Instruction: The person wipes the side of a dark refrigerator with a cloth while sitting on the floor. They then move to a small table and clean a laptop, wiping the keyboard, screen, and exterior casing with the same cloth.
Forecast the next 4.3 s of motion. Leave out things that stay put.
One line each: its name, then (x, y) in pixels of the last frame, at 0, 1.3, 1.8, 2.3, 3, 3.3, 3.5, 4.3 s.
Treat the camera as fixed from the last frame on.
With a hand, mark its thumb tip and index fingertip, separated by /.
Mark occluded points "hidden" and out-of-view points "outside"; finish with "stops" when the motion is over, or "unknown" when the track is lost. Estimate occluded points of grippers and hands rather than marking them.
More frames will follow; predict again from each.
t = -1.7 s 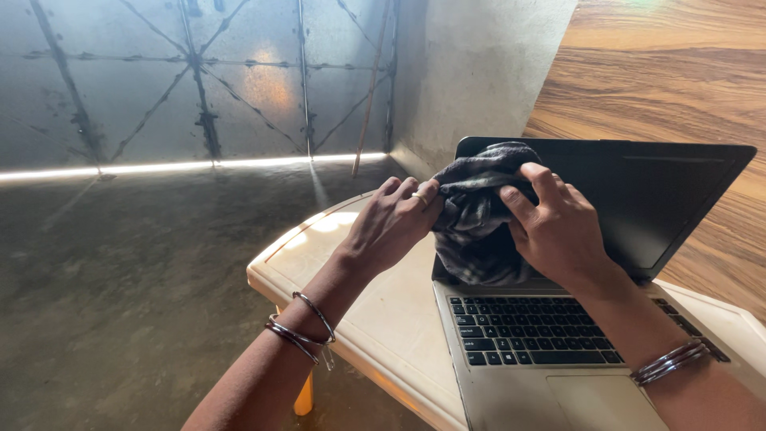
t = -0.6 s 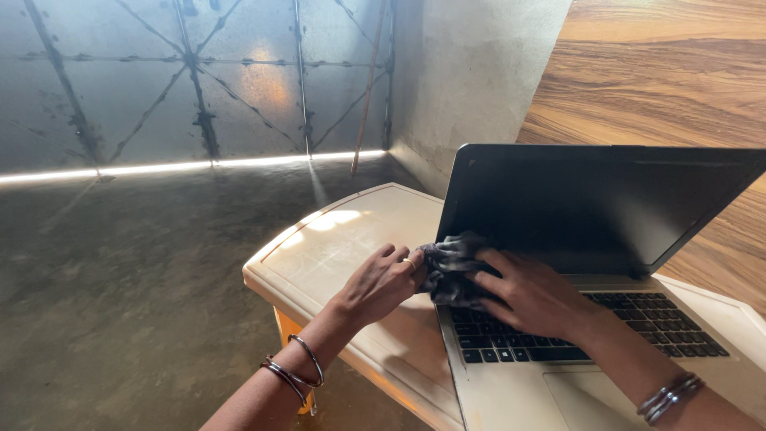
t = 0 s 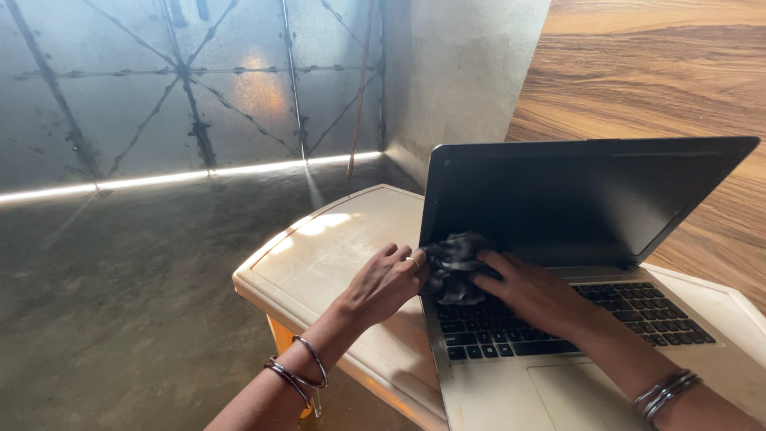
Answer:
dark checkered cloth: (456, 267) (670, 217) (709, 159) (592, 151) (461, 196) (435, 217) (427, 238) (526, 249)
left hand: (414, 278)/(414, 272) (627, 238)/(619, 242) (653, 164)/(641, 171) (533, 161)/(544, 148) (411, 221)/(421, 200) (387, 244)/(396, 226) (381, 261)/(388, 246) (476, 262)/(483, 258)
right hand: (507, 293)/(472, 276) (693, 241)/(679, 214) (717, 189)/(734, 158) (622, 190)/(624, 150) (501, 222)/(485, 193) (481, 239)/(460, 218) (474, 255)/(448, 239) (580, 277)/(541, 252)

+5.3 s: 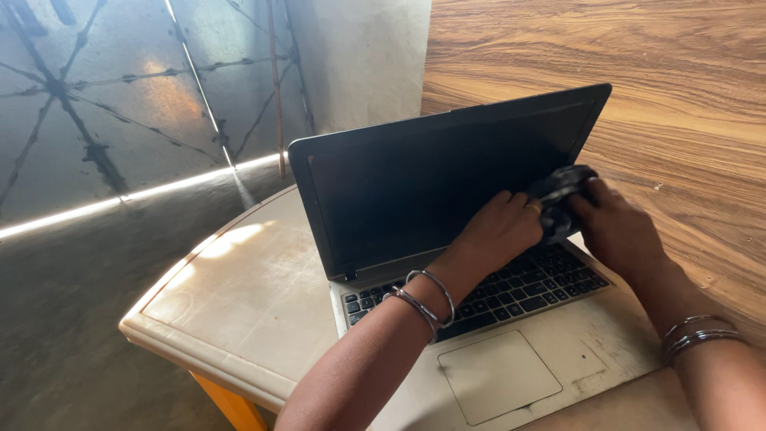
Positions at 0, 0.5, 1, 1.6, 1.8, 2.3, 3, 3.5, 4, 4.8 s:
dark checkered cloth: (559, 200) (564, 141) (436, 156) (350, 222) (341, 240) (368, 261) (453, 231) (500, 219) (556, 170) (421, 162)
left hand: (521, 225)/(518, 229) (512, 155)/(513, 149) (380, 178)/(389, 156) (306, 258)/(313, 235) (301, 276)/(308, 254) (324, 284)/(330, 269) (408, 252)/(415, 245) (455, 240)/(456, 243) (513, 198)/(511, 202) (361, 196)/(372, 168)
right hand: (584, 220)/(572, 195) (582, 172)/(585, 136) (482, 185)/(464, 141) (397, 234)/(371, 216) (394, 250)/(366, 237) (432, 272)/(390, 258) (507, 247)/(470, 226) (541, 241)/(513, 219) (578, 196)/(573, 167) (471, 188)/(452, 150)

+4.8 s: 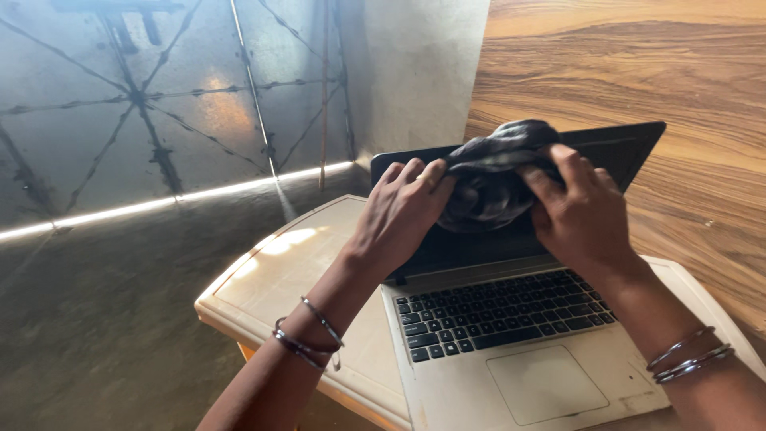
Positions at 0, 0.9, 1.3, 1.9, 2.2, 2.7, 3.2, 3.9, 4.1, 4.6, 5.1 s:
dark checkered cloth: (494, 174) (405, 263) (423, 267) (508, 246) (553, 238) (585, 230) (632, 181) (504, 170) (448, 187) (395, 242) (431, 261)
left hand: (436, 199)/(450, 176) (364, 297)/(370, 279) (375, 296)/(388, 280) (456, 270)/(470, 261) (504, 262)/(508, 263) (535, 254)/(547, 247) (575, 219)/(580, 212) (440, 198)/(458, 176) (382, 219)/(402, 190) (349, 275)/(361, 256) (375, 289)/(396, 272)
right hand: (538, 202)/(524, 165) (452, 278)/(427, 262) (483, 286)/(445, 267) (567, 267)/(524, 244) (601, 255)/(565, 235) (614, 254)/(601, 222) (657, 205)/(659, 171) (548, 192)/(538, 157) (491, 208)/(480, 175) (445, 258)/(414, 239) (493, 282)/(449, 259)

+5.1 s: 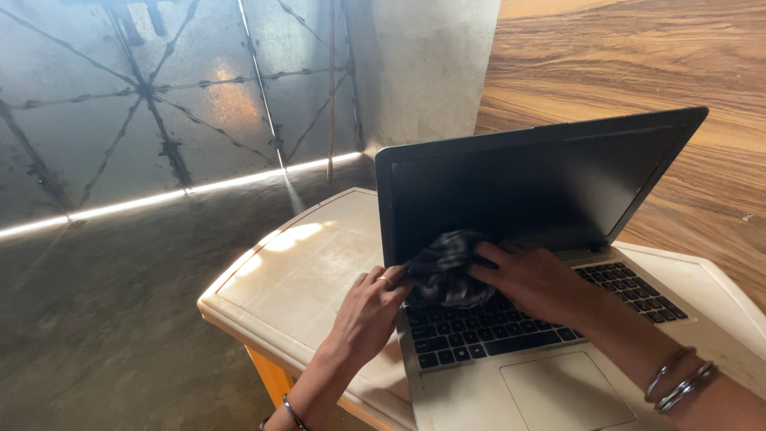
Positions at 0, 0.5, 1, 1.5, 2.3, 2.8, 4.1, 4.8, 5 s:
dark checkered cloth: (446, 269) (507, 262) (576, 254) (639, 194) (500, 157) (421, 225) (503, 256) (607, 236) (642, 182)
left hand: (390, 299)/(411, 281) (454, 279)/(473, 269) (524, 274)/(532, 272) (589, 230)/(589, 231) (430, 179)/(447, 160) (369, 248)/(380, 233) (445, 274)/(463, 264) (555, 242)/(562, 241) (584, 211)/(591, 206)
right hand: (510, 290)/(465, 267) (554, 277)/(517, 257) (607, 261)/(583, 245) (679, 197)/(658, 178) (551, 182)/(535, 147) (479, 242)/(448, 222) (550, 260)/(513, 248) (661, 226)/(625, 215) (712, 179)/(683, 164)

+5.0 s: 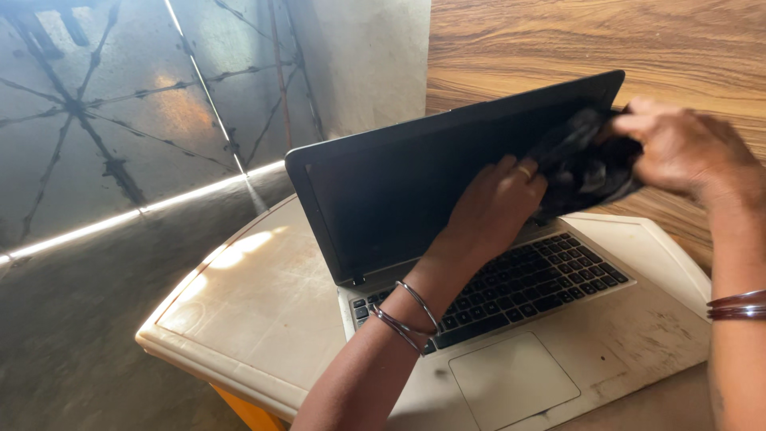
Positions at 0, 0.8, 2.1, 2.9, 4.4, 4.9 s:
dark checkered cloth: (584, 162) (544, 146) (324, 223) (369, 254) (343, 155) (431, 147)
left hand: (527, 198)/(534, 193) (491, 185)/(495, 180) (281, 235)/(288, 216) (325, 252)/(333, 247) (270, 172)/(274, 136) (367, 185)/(377, 164)
right hand: (652, 152)/(624, 137) (575, 152)/(569, 128) (373, 227)/(341, 212) (407, 245)/(375, 242) (403, 176)/(377, 147) (491, 147)/(463, 123)

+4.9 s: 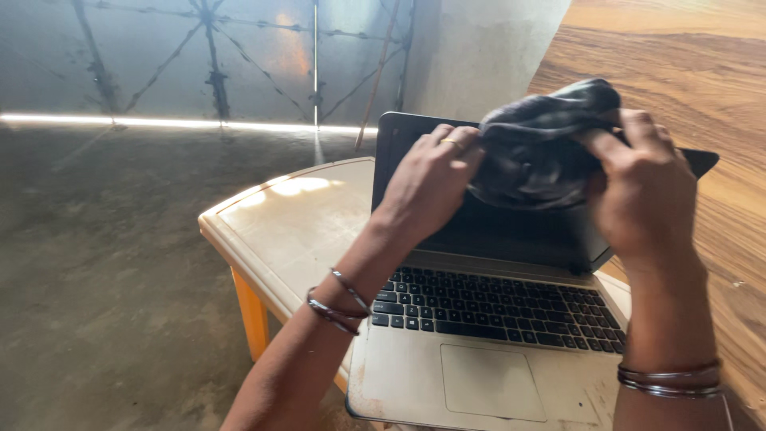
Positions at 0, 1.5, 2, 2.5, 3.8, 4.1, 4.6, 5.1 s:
dark checkered cloth: (542, 146) (430, 162) (494, 196) (597, 222) (425, 243) (470, 250) (560, 260) (592, 257)
left hand: (465, 162)/(482, 146) (384, 154)/(395, 150) (439, 193)/(452, 192) (536, 231)/(565, 230) (391, 228)/(392, 233) (427, 234)/(429, 240) (490, 260)/(529, 255) (520, 277)/(536, 272)
right hand: (604, 167)/(586, 134) (477, 189)/(455, 148) (549, 201)/(518, 184) (622, 253)/(617, 215) (486, 283)/(439, 249) (535, 290)/(486, 255) (629, 302)/(584, 266) (649, 291)/(614, 252)

